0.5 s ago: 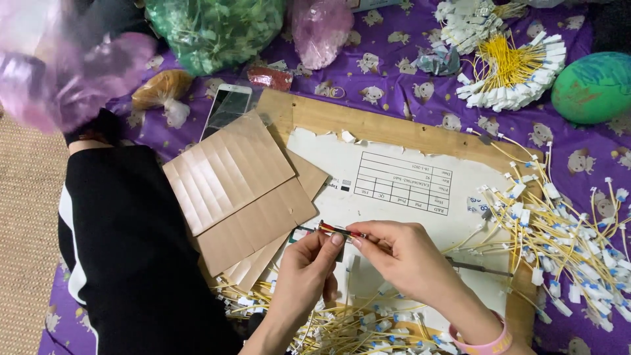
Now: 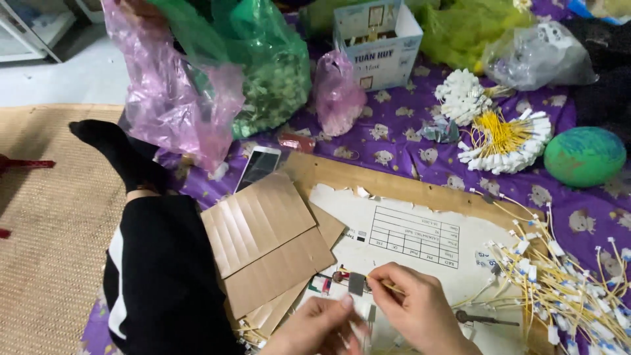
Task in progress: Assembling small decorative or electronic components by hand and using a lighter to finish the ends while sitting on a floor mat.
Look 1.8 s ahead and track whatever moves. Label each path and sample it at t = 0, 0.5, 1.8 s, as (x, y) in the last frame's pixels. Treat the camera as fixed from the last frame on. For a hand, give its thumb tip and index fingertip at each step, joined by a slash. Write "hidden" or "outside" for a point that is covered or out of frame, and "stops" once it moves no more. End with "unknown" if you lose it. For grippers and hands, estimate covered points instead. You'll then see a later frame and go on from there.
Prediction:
yellow wire with gray tape tab: (369, 283) outside hidden
left hand: (348, 297)/(362, 333) outside outside
right hand: (375, 290)/(371, 285) outside outside

